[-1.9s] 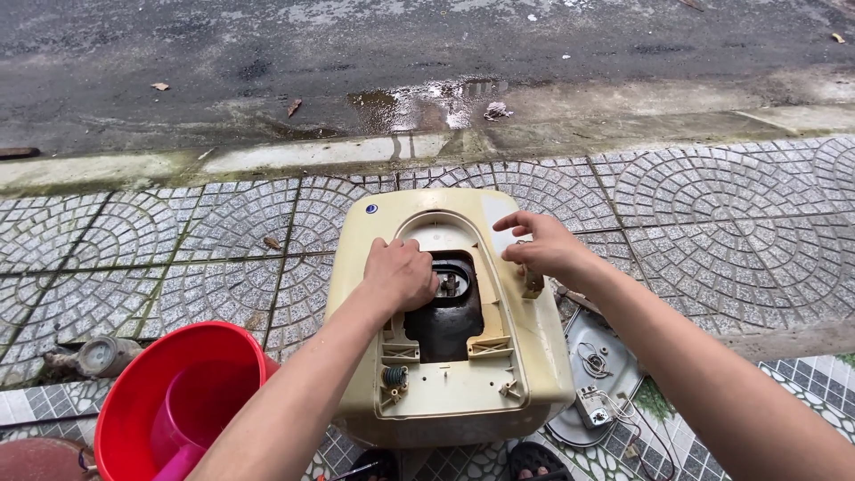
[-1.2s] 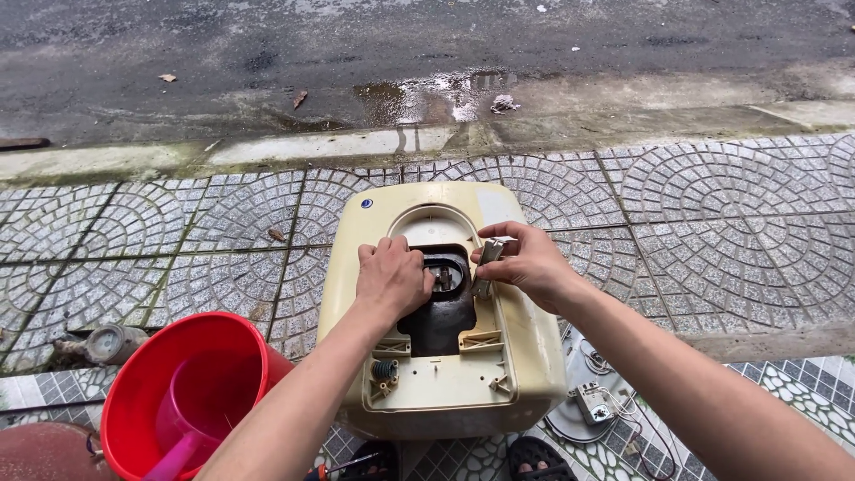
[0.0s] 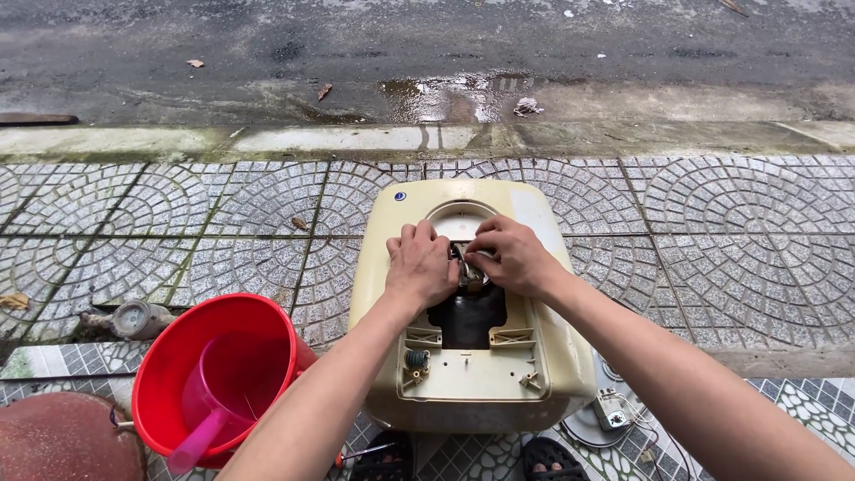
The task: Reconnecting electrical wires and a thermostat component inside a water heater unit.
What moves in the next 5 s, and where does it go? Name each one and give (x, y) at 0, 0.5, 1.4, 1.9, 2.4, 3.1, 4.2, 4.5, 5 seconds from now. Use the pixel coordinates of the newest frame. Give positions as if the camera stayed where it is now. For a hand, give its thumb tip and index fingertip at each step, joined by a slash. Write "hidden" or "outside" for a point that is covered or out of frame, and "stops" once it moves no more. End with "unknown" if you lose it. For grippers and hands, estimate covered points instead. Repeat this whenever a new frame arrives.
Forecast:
right hand: (469, 253)/(467, 247) (469, 285)/(470, 278) (485, 271)/(485, 266) (485, 274)/(484, 269) (485, 277)/(484, 273) (487, 277)/(484, 265) (487, 277)/(484, 266) (487, 278)/(484, 267) (540, 239)/(539, 229)

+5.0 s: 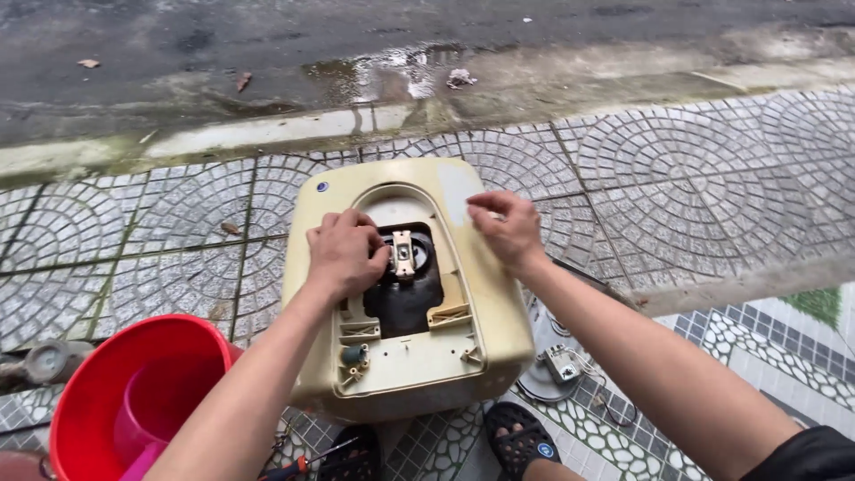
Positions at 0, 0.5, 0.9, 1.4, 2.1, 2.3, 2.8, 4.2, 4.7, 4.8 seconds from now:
left hand: (386, 253)/(382, 256) (383, 250)/(379, 256) (383, 250)/(377, 257) (371, 233)/(375, 254) (377, 242)/(378, 258) stops
right hand: (467, 211)/(465, 200) (592, 315)/(586, 310) (553, 331)/(561, 321) (574, 261)/(584, 259) (580, 323)/(576, 312) (575, 332)/(581, 322) (574, 331)/(589, 317) (560, 305)/(566, 297) (556, 382)/(560, 341) (557, 374)/(558, 336)

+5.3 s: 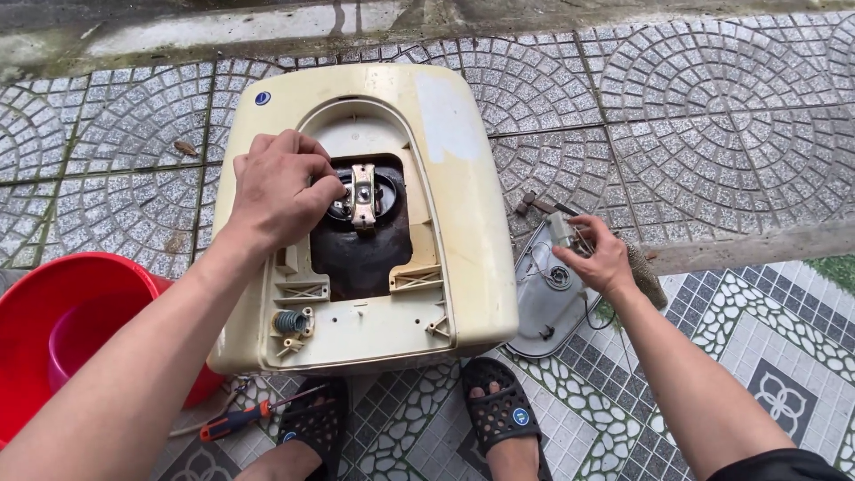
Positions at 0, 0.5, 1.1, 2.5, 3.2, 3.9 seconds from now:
thermostat with wires: (561, 231) (554, 250) (536, 255) (524, 334) stops
small metal nut: hidden hidden hidden hidden (572, 240) (488, 187)
right hand: (550, 249)/(570, 223) (558, 274)/(562, 237) (541, 281)/(552, 253) (552, 281)/(552, 276) (575, 235)/(581, 230) (491, 197)/(499, 170)

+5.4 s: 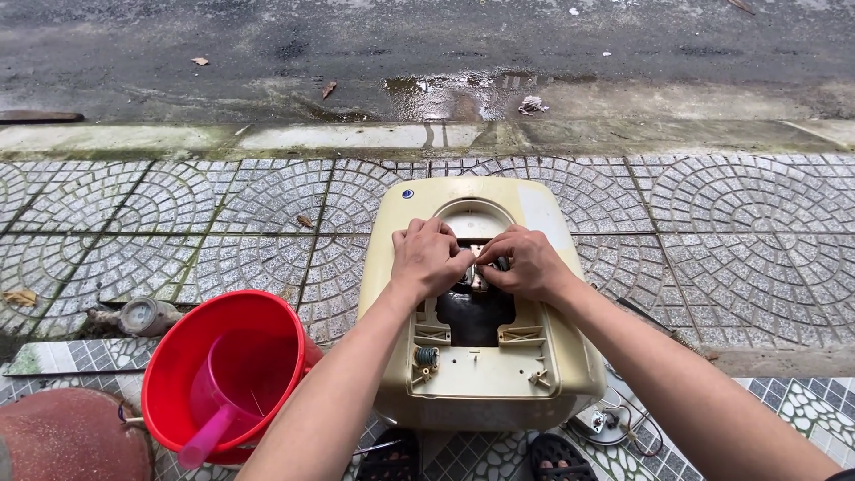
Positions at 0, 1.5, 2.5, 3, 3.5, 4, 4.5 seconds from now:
right hand: (484, 268)/(482, 263) (483, 273)/(479, 251) (481, 271)/(477, 252) (482, 274)/(480, 257) (479, 294)/(473, 250) (479, 284)/(475, 238) (496, 275)/(489, 259)

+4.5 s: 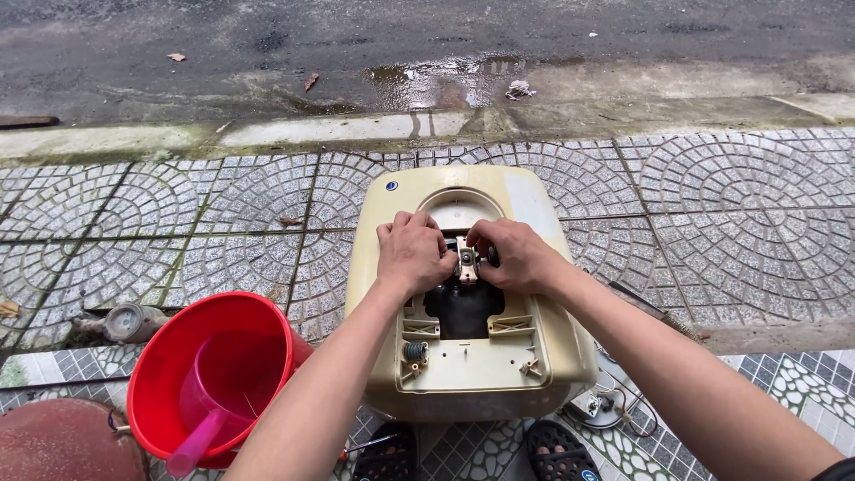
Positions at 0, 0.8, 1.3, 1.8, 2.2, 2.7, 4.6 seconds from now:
brown mesh scouring cloth: hidden hidden (696, 362) (696, 362) (696, 362) (696, 362) (509, 164)
left hand: (448, 257)/(445, 262) (443, 238)/(442, 240) (450, 237)/(442, 240) (459, 238)/(439, 228) (471, 236)/(449, 225) (464, 239)/(451, 228) (509, 244)/(505, 242)
right hand: (482, 265)/(475, 249) (484, 264)/(477, 251) (565, 211)/(564, 209) (625, 339)/(620, 323) (582, 376)/(563, 360) (641, 336)/(643, 323) (510, 147)/(506, 143)

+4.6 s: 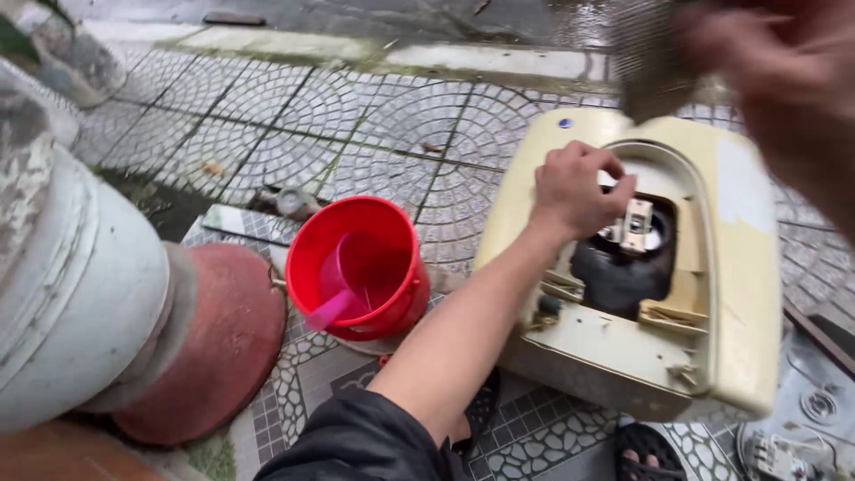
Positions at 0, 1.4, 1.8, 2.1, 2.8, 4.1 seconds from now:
brown mesh scouring cloth: (655, 56) (273, 314) stops
silver wrench: hidden outside (348, 477) (349, 436) (335, 255) (508, 98)
left hand: (615, 173)/(608, 174) (442, 236)/(426, 244) (347, 431)/(338, 433) (360, 451)/(353, 466) (365, 250)/(360, 251) (526, 123)/(494, 115)
right hand: (663, 31)/(659, 26) (605, 208)/(625, 180) (586, 214)/(626, 170) (584, 215)/(628, 168) (598, 170)/(630, 191) (531, 209)/(557, 149)

